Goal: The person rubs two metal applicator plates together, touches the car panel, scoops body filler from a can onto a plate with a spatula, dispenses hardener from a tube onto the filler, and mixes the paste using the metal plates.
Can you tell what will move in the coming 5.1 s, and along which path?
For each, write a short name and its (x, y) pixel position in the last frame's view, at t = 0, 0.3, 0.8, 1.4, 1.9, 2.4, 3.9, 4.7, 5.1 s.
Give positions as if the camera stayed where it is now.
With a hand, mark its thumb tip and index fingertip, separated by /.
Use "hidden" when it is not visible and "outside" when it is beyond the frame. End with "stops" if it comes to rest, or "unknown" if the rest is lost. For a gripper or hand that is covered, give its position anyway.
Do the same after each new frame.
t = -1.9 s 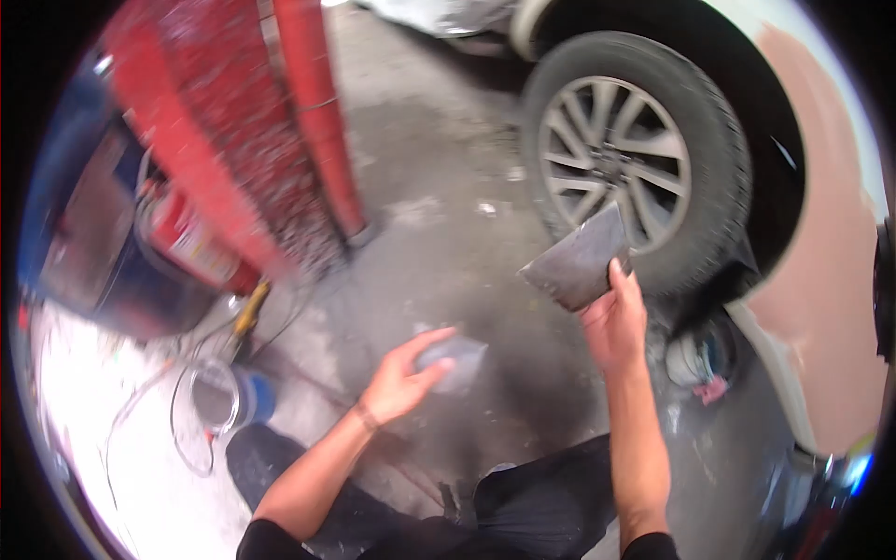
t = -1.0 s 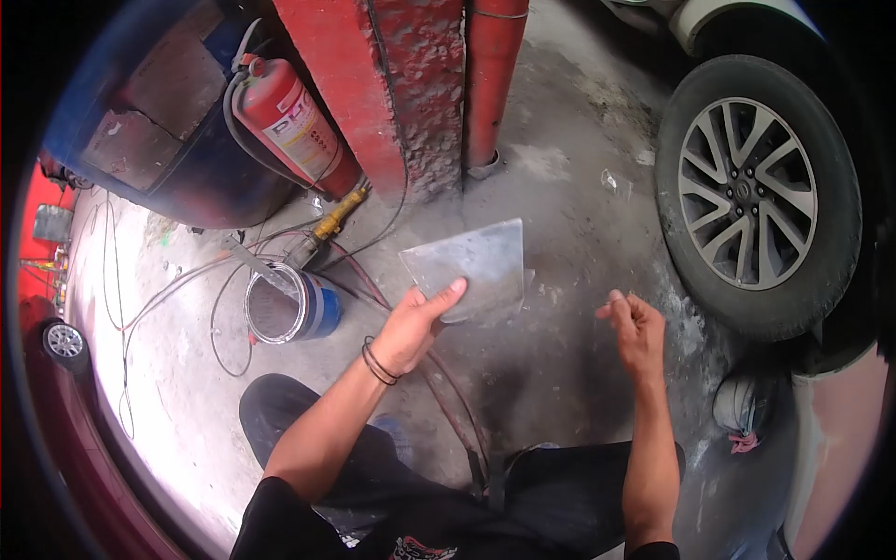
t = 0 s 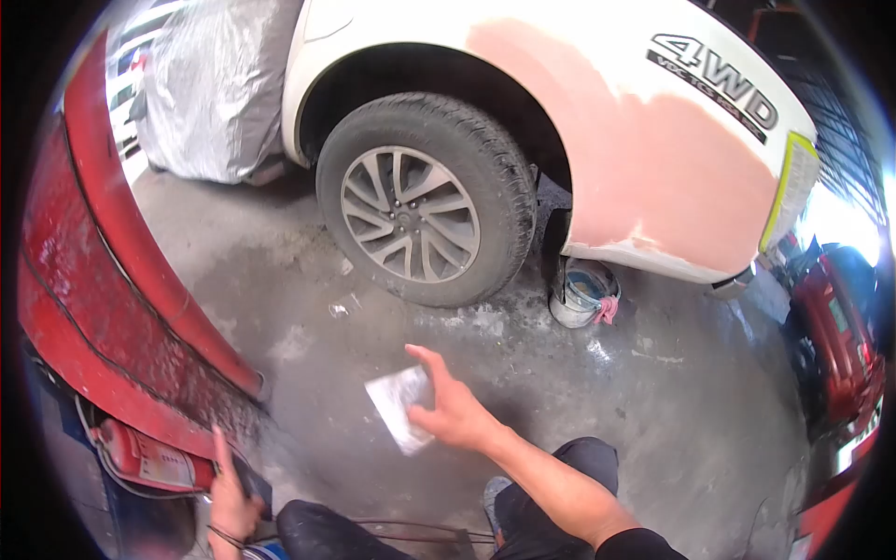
larger dark metal applicator plate: (252, 487) (276, 516) (314, 554) (302, 495) (298, 445) (286, 465) (282, 462) (335, 444) (428, 388)
smaller shiny metal applicator plate: (403, 407) (388, 414) (368, 422) (385, 412) (400, 402) (366, 453) (366, 466) (375, 467) hidden
left hand: (257, 501)/(219, 434) outside/(316, 539) outside/(280, 537) (285, 457)/(303, 435) (268, 433)/(289, 415) (261, 447)/(271, 436) (261, 446)/(269, 437) (303, 427)/(344, 406) (395, 210)/(375, 175)
right hand: (411, 411)/(407, 359) (406, 537)/(358, 520) (387, 464)/(366, 430) (326, 508)/(280, 452) (390, 399)/(386, 366) (356, 452)/(344, 426) (358, 469)/(357, 441) (366, 459)/(372, 462) (450, 409)/(455, 401)

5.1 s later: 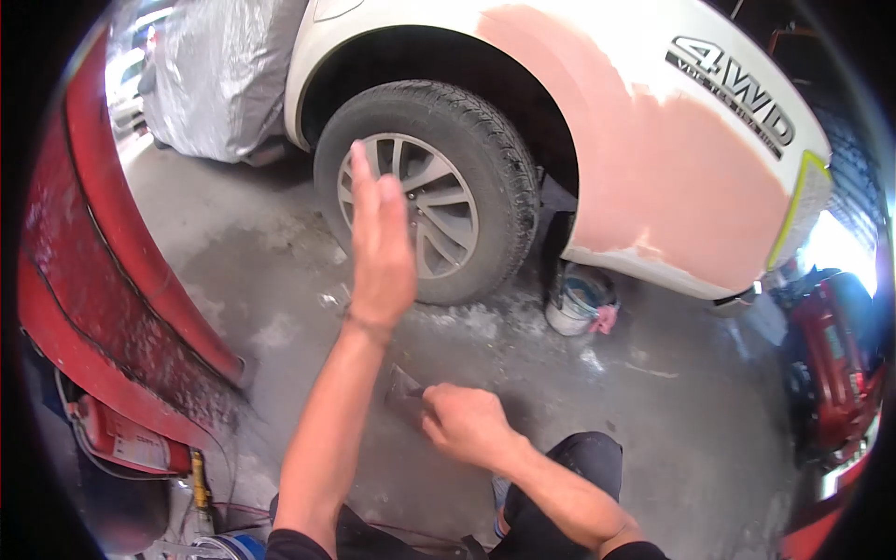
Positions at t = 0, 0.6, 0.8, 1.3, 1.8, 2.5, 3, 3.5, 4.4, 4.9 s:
larger dark metal applicator plate: (407, 391) (457, 338) (466, 334) hidden hidden hidden (341, 394) (289, 466) (126, 536) hidden
smaller shiny metal applicator plate: hidden hidden hidden hidden hidden hidden (376, 403) (344, 473) (220, 487) (198, 543)
left hand: (375, 187)/(361, 150) (573, 48)/(525, 31) (587, 63)/(539, 41) (628, 155)/(590, 120) (620, 189)/(602, 151) (628, 194)/(631, 155) (339, 415)/(316, 417) (274, 467)/(302, 462) (127, 545)/(130, 536) unknown
right hand: (429, 416)/(435, 407) (475, 351)/(467, 352) (482, 345)/(472, 342) (475, 366)/(459, 358) (472, 376)/(458, 371) (449, 364)/(445, 365) (369, 393)/(364, 390) (343, 454)/(337, 455) (211, 478)/(213, 472) (183, 557)/(183, 540)

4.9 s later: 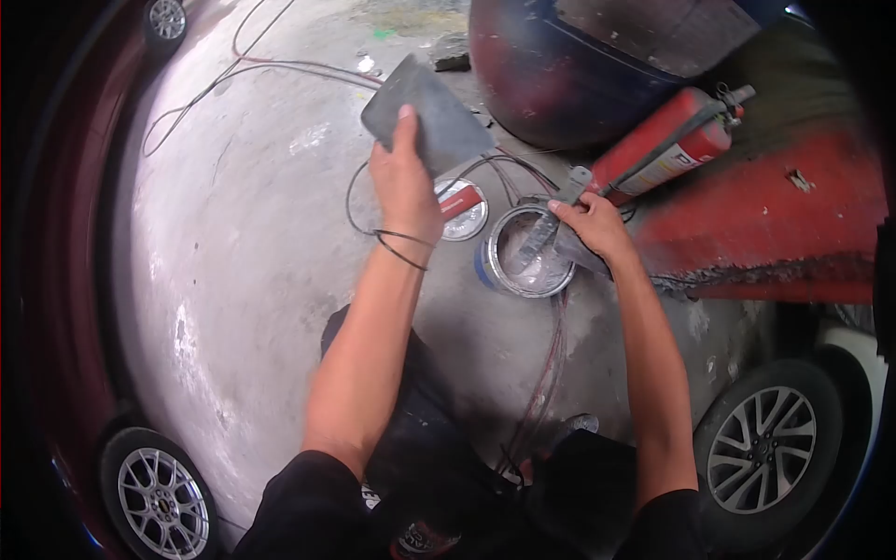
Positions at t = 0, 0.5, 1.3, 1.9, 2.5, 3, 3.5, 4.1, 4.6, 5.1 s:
larger dark metal applicator plate: (427, 119) (484, 120) (485, 134) (558, 214) (564, 201) (572, 206) (512, 146) (501, 131) (495, 142) (559, 206)
smaller shiny metal applicator plate: (581, 246) (622, 315) (642, 336) (755, 418) (636, 415) (679, 455) (656, 445) (560, 324) (658, 337) hidden
long metal spatula: (552, 217) (573, 259) (587, 267) (703, 275) (630, 290) (659, 319) (648, 319) (543, 267) (615, 253) (717, 257)
left hand: (402, 112)/(415, 109) (459, 108)/(473, 106) (480, 121)/(473, 111) (563, 170)/(562, 174) (557, 177)/(567, 183) (565, 182)/(573, 189) (483, 139)/(499, 137) (460, 124)/(476, 117) (467, 120)/(475, 119) (553, 167)/(558, 175)
right hand: (557, 208)/(570, 210) (592, 270)/(587, 254) (617, 283)/(611, 264) (757, 335)/(758, 301) (657, 370)/(659, 346) (696, 411)/(701, 385) (683, 372)/(683, 347) (547, 276)/(547, 266) (650, 248)/(650, 253) (803, 298)/(793, 303)

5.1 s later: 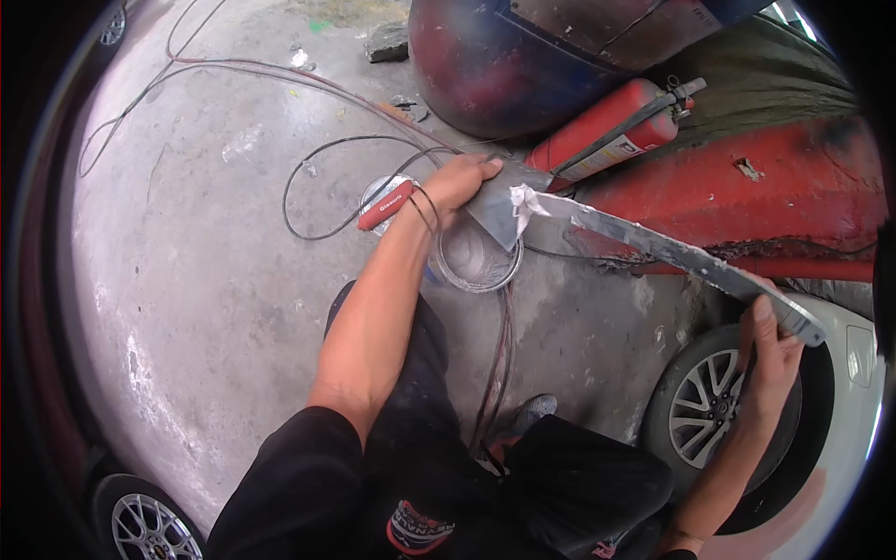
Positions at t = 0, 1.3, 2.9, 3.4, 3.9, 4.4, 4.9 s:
larger dark metal applicator plate: (505, 202) (447, 134) (533, 211) (521, 225) (433, 134) (448, 134) (590, 272)
smaller shiny metal applicator plate: hidden (585, 388) hidden hidden (604, 444) (512, 304) (671, 282)
long metal spatula: (672, 255) (554, 311) (640, 303) (613, 343) (577, 329) (531, 231) (526, 235)
left hand: (499, 163)/(504, 170) (409, 131)/(424, 122) (533, 183)/(545, 191) (516, 230)/(522, 204) (422, 131)/(434, 127) (434, 120)/(443, 120) (599, 210)/(625, 212)
right hand: (757, 295)/(747, 296) (586, 341)/(572, 313) (676, 376)/(680, 357) (639, 423)/(650, 396) (619, 391)/(625, 364) (526, 262)/(549, 261) (675, 308)/(675, 312)

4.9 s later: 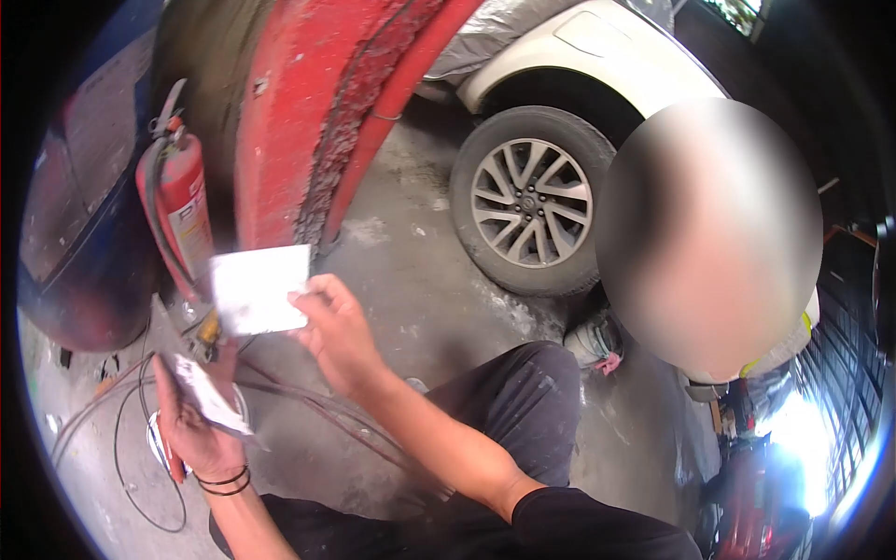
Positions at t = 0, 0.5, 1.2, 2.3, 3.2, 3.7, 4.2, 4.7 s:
larger dark metal applicator plate: (206, 393) hidden hidden (351, 379) (326, 378) (327, 389) (341, 382) (323, 378)
smaller shiny metal applicator plate: (262, 290) (99, 468) hidden (381, 384) (354, 378) hidden hidden hidden
red hardener tube: (174, 459) (174, 459) (164, 437) (416, 284) (391, 357) (381, 344) (370, 336) (354, 347)
right hand: (291, 297)/(300, 294) outside (172, 468)/(163, 451) (405, 288)/(395, 280) (374, 312)/(365, 347) (368, 323)/(381, 354) (354, 328)/(363, 347) (351, 361)/(343, 353)

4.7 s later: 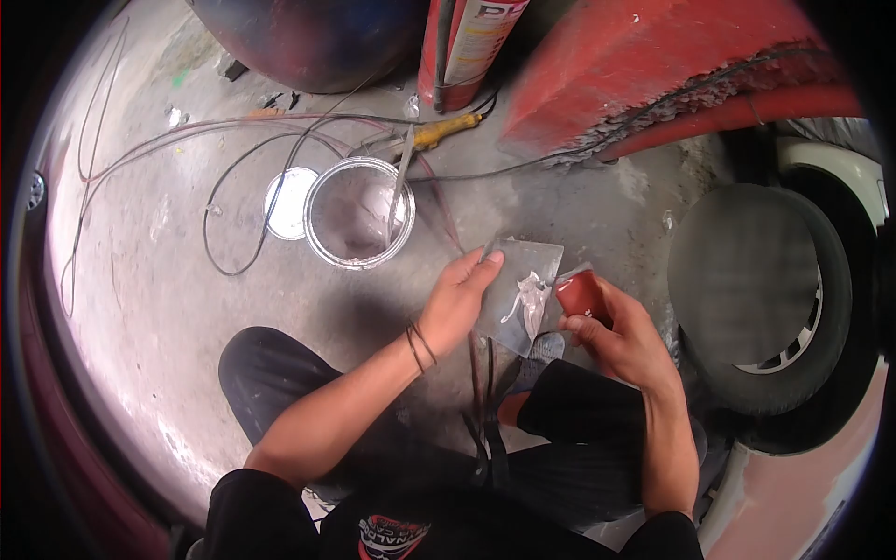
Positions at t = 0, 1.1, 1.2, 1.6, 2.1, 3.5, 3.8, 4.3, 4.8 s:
larger dark metal applicator plate: (518, 293) (532, 319) (533, 319) (531, 321) (532, 321) (528, 317) (528, 314) (502, 265) (306, 389)
smaller shiny metal applicator plate: hidden hidden hidden (521, 267) hidden hidden hidden (455, 185) (255, 287)
red hardener tube: (582, 298) (577, 304) (575, 305) (565, 304) (587, 305) (575, 305) (583, 311) (419, 418) (223, 315)
left hand: (498, 257)/(513, 257) (518, 280)/(533, 285) (519, 281)/(534, 285) (521, 285)/(531, 281) (515, 279)/(532, 282) (510, 274)/(528, 274) (507, 270)/(526, 270) (442, 209)/(483, 213) (246, 325)/(296, 306)
right hand: (571, 313)/(566, 293) (577, 313)/(574, 310) (576, 313)/(576, 311) (574, 310)/(590, 310) (583, 310)/(573, 307) (573, 313)/(570, 305) (584, 318)/(586, 310) (473, 348)/(465, 348) (298, 264)/(298, 262)

